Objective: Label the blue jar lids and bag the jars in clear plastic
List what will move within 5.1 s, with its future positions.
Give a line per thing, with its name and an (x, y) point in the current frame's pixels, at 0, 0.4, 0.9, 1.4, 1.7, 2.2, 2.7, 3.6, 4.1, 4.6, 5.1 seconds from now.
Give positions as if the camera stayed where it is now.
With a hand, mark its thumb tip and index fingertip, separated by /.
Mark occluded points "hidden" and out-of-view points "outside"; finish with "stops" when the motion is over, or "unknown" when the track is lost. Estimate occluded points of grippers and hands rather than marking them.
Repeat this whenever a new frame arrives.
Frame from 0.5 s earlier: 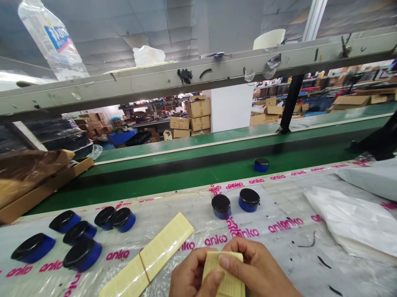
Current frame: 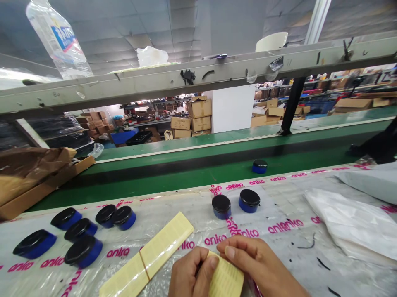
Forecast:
right hand: (220, 248)/(219, 260) (220, 258)/(220, 256) (222, 259)/(227, 263) (221, 264)/(217, 251) (221, 267)/(217, 263) (218, 262)/(221, 263) (219, 266)/(221, 253) (232, 262)/(229, 268) (223, 252)/(227, 262) (221, 247)/(218, 249) (222, 250)/(224, 259)

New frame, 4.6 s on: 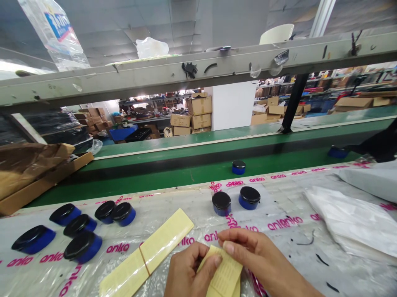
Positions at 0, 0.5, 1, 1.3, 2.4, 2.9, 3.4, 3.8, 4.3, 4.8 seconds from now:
yellow label sheet: (221, 277) (221, 278) (204, 259) (213, 268) (213, 268) (213, 268) (213, 268) (213, 268) (213, 268) hidden
left hand: (220, 253)/(213, 271) (220, 255)/(205, 274) (195, 247)/(199, 228) (222, 252)/(223, 235) (229, 242)/(233, 266) (232, 241)/(235, 259) (230, 232)/(237, 257) (228, 228)/(233, 257) (226, 230)/(231, 241) (236, 211)/(238, 189)
right hand: (222, 243)/(218, 245) (222, 246)/(224, 255) (230, 219)/(223, 234) (227, 218)/(220, 235) (226, 213)/(223, 233) (221, 226)/(225, 241) (226, 224)/(229, 244) (228, 224)/(229, 243) (233, 216)/(231, 234) (273, 185)/(262, 186)

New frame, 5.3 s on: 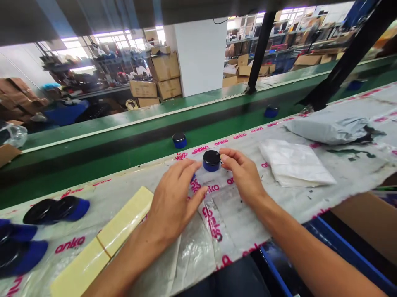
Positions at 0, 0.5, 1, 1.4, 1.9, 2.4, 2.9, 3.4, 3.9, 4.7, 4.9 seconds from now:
blue jar with black lid: (212, 160) (212, 160) (212, 160) (211, 158) (211, 161) (219, 165) (215, 165) stops
left hand: (204, 184)/(203, 162) (199, 183)/(191, 160) (209, 167)/(207, 137) (207, 164)/(211, 134) (208, 168)/(214, 138) (217, 175)/(214, 141) (220, 171)/(207, 144) (218, 173)/(206, 144) (217, 173)/(206, 145) (211, 165)/(206, 149) (212, 166)/(206, 149)
right hand: (222, 154)/(220, 152) (243, 146)/(238, 148) (244, 147)/(235, 151) (233, 151)/(225, 150) (233, 148)/(226, 151) (237, 151)/(229, 155) (228, 159)/(220, 160) (225, 164)/(219, 165) stops

